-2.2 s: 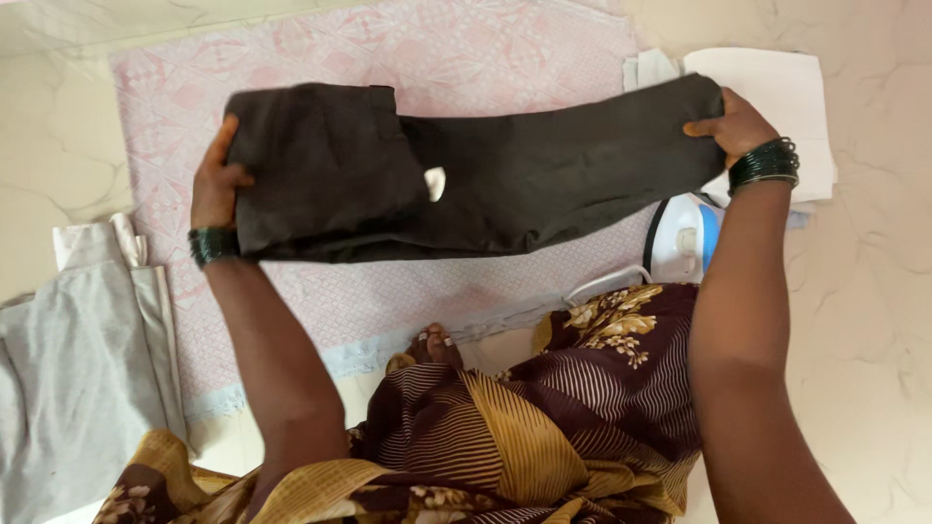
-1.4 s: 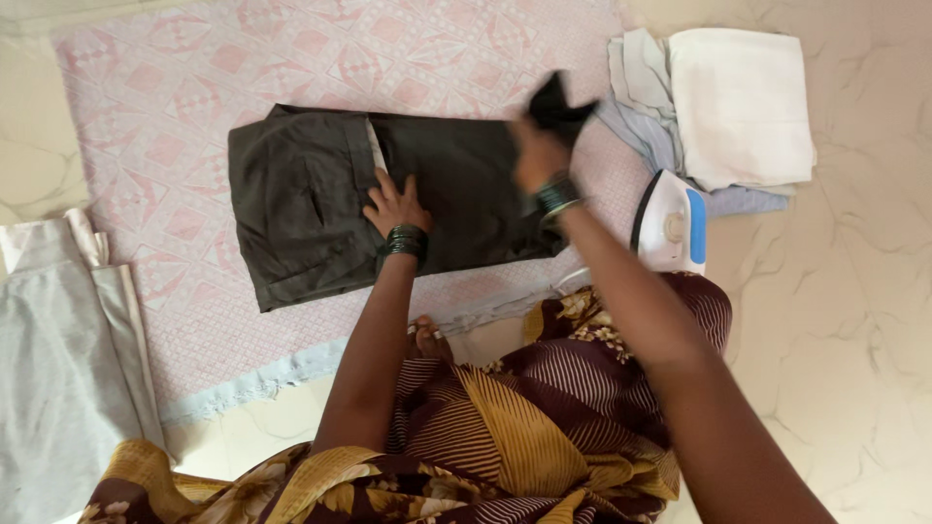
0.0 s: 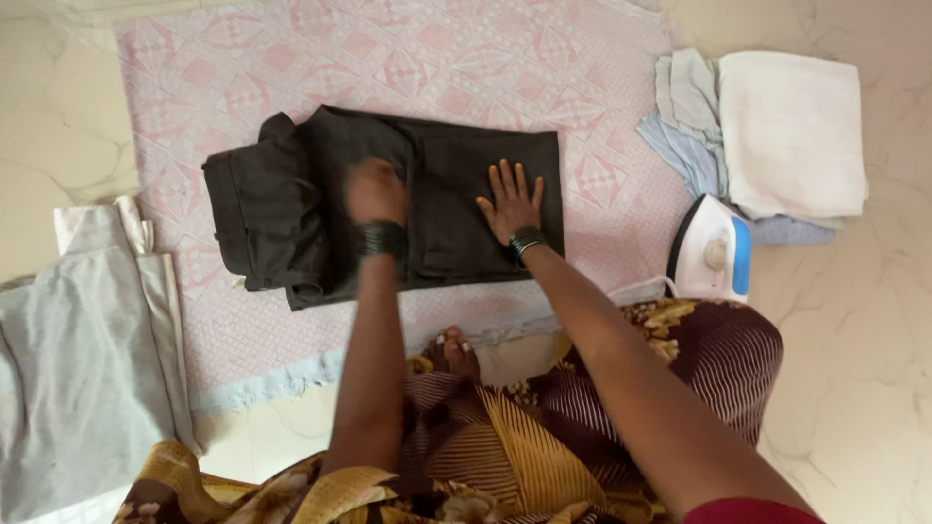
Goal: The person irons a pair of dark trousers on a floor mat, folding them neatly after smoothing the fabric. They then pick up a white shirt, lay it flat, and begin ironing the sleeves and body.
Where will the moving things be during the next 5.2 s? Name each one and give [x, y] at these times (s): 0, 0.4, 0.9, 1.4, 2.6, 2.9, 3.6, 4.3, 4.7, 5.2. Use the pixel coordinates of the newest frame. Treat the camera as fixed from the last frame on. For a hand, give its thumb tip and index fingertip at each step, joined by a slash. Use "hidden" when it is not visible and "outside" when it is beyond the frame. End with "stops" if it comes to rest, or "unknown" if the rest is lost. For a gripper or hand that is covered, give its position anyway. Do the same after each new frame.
white and blue iron: [711, 252] [711, 252] [711, 252] [711, 252] [711, 252] [670, 243] [487, 227] [479, 211] [464, 202] [500, 203]
left hand: [385, 171]/[386, 168] [453, 222]/[418, 210] [448, 219]/[427, 196] [459, 215]/[429, 204] [416, 229]/[410, 229] [414, 224]/[405, 209] [416, 213]/[405, 219] [431, 233]/[421, 231] [429, 236]/[414, 227] [422, 236]/[420, 201]
right hand: [478, 198]/[494, 165] [463, 163]/[466, 138] [482, 154]/[481, 130] [468, 135]/[470, 121] [677, 176]/[720, 178] [683, 210]/[709, 204] [496, 221]/[492, 196] [493, 209]/[501, 182] [462, 194]/[473, 150] [498, 197]/[516, 160]

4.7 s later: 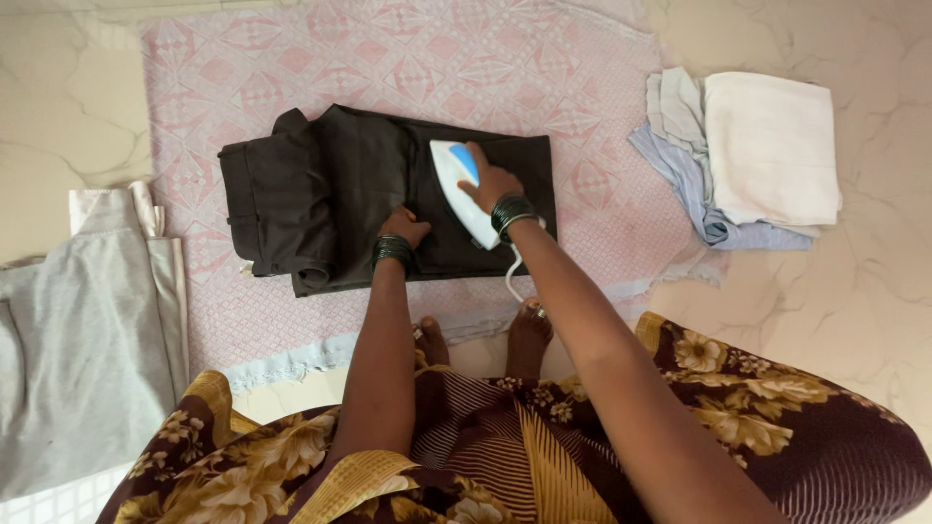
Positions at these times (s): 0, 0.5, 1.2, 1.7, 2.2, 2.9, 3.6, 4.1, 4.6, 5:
dark trousers: [387, 196] [387, 196] [387, 196] [387, 196] [397, 187] [406, 187] [435, 183] [417, 196] [369, 199] [364, 202]
white and blue iron: [466, 189] [504, 189] [489, 169] [628, 164] [595, 154] stops
left hand: [425, 227]/[410, 218] [418, 227]/[416, 192] [424, 226]/[414, 184] [426, 223]/[420, 193] [306, 222]/[300, 225] [282, 212]/[281, 217] [261, 229]/[261, 214] [353, 171]/[355, 164] [365, 207]/[363, 198] [359, 219]/[335, 189]
right hand: [459, 184]/[470, 140] [495, 188]/[512, 151] [464, 181]/[474, 140] [609, 165]/[637, 133] [524, 184]/[535, 157] [534, 201]/[543, 197] [627, 155]/[642, 133] [578, 139]/[585, 105] [462, 163]/[468, 140] [533, 160]/[548, 142]

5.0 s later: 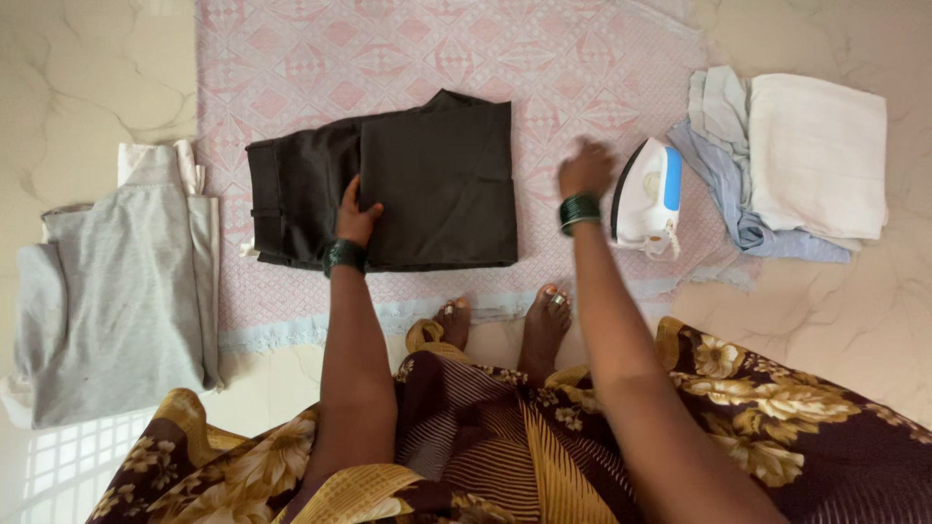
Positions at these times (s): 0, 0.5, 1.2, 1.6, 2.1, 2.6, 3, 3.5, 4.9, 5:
dark trousers: [390, 186] [390, 186] [390, 186] [390, 186] [390, 186] [390, 186] [377, 190] [392, 181] [481, 169] [481, 169]
white and blue iron: [648, 192] [643, 215] [522, 136] [524, 135] [458, 198] [384, 196] [439, 241] [628, 175] [640, 186] [640, 186]
left hand: [381, 205]/[360, 172] [485, 225]/[461, 184] [513, 263]/[456, 204] [512, 265]/[462, 205] [389, 212]/[370, 183] [356, 195]/[358, 183] [282, 216]/[239, 227] [279, 204]/[288, 212] [509, 225]/[532, 185] [487, 226]/[488, 194]
right hand: [569, 161]/[588, 142] [642, 185]/[677, 170] [505, 143]/[524, 124] [512, 131]/[533, 106] [463, 190]/[470, 171] [390, 190]/[402, 166] [443, 231]/[448, 205] [628, 163]/[659, 152] [538, 158]/[551, 125] [530, 169]/[546, 136]

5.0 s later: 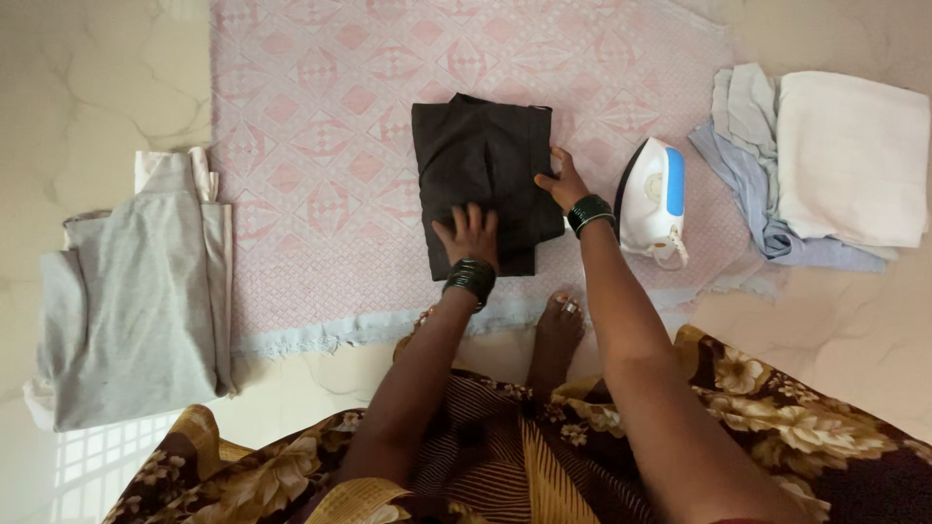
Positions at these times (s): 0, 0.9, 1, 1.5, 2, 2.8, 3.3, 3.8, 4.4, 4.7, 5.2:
dark trousers: [485, 182] [474, 196] stops
white and blue iron: [652, 195] [652, 195] [652, 195] [652, 195] [652, 195] [646, 198] [483, 173] [447, 226] [454, 246] [462, 221] [507, 183]
left hand: [490, 241]/[491, 208] [447, 249]/[418, 260] [447, 251]/[416, 273] [446, 261]/[432, 273] [448, 218]/[431, 191] [531, 276]/[529, 239] [440, 256]/[413, 258] [443, 277]/[425, 280] [432, 270]/[425, 269] [410, 236]/[403, 238] [461, 227]/[439, 199]
right hand: [535, 179]/[552, 145] [453, 103]/[453, 100] [432, 106]/[436, 103] [422, 96]/[427, 95] [472, 162]/[486, 129] [646, 198]/[676, 193] [474, 161]/[502, 145] [433, 213]/[459, 203] [439, 239]/[460, 218] [458, 207]/[480, 203] [504, 168]/[528, 138]

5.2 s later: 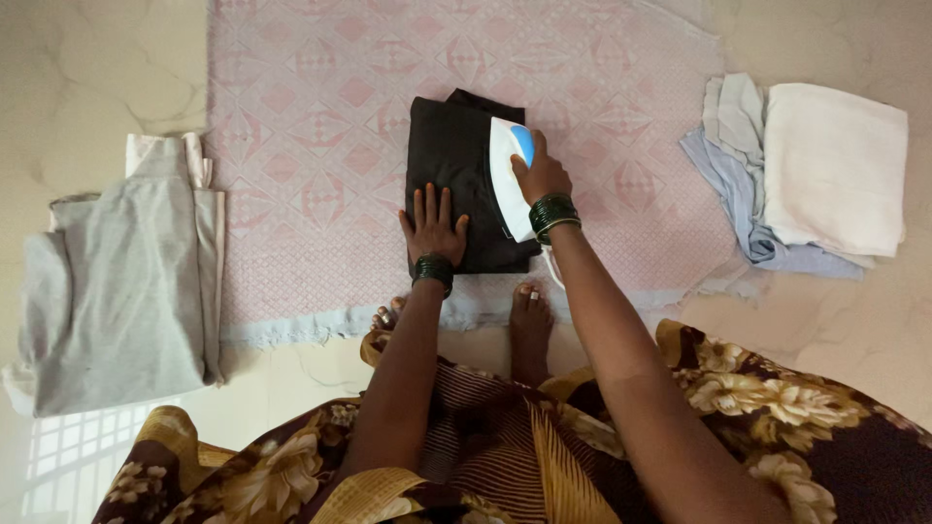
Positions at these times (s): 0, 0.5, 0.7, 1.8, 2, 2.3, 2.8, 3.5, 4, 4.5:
dark trousers: [469, 182] [469, 182] [469, 182] [469, 182] [469, 182] [481, 188] [480, 177] [472, 171] [474, 162] [472, 176]
white and blue iron: [513, 175] [529, 192] [554, 194] [493, 147] [536, 146] [630, 176] stops
left hand: [465, 216]/[443, 188] [466, 220]/[444, 190] [469, 222]/[444, 191] [474, 222]/[447, 189] [461, 212]/[430, 183] [444, 213]/[404, 200] [442, 191]/[437, 146] [524, 239]/[521, 211] [431, 219]/[394, 202] [422, 228]/[403, 222]
right hand: [511, 159]/[535, 131] [531, 171]/[554, 141] [553, 166]/[576, 141] [483, 132]/[491, 93] [539, 119]/[555, 89] [637, 152]/[665, 129] [570, 111]/[586, 105] [569, 161]/[540, 167] [461, 205]/[473, 172] [424, 199]/[421, 170]

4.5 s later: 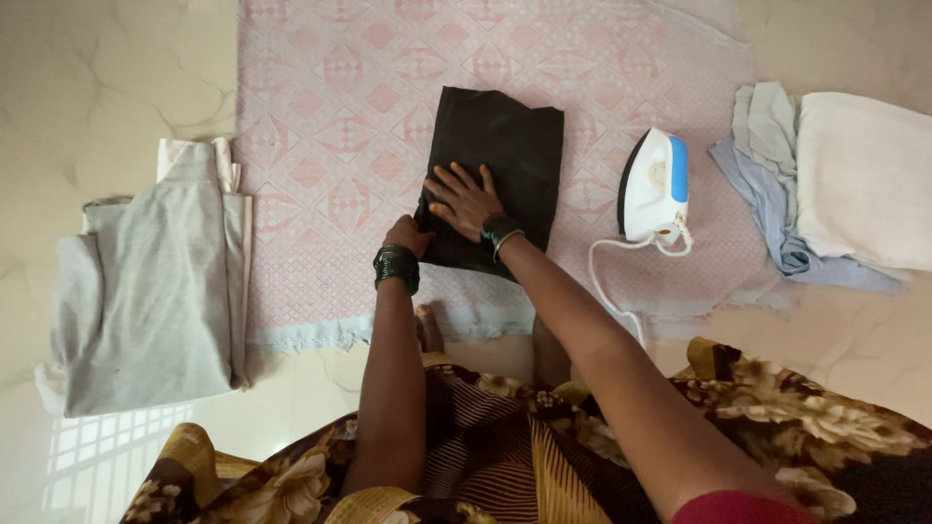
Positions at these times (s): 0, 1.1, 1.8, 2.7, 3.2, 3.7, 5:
white and blue iron: [654, 185] [654, 185] [583, 193] [462, 251] [467, 250] [479, 227] [488, 176]
left hand: [434, 235]/[414, 229] [458, 211]/[441, 204] [469, 214]/[457, 190] [415, 257]/[411, 221] [412, 255]/[400, 223] [405, 233]/[408, 229] [483, 228]/[429, 203]
right hand: [435, 207]/[433, 178] [546, 209]/[546, 178] [585, 184]/[601, 171] [458, 251]/[478, 229] [464, 247]/[484, 226] [476, 221]/[494, 198] [486, 166]/[512, 155]

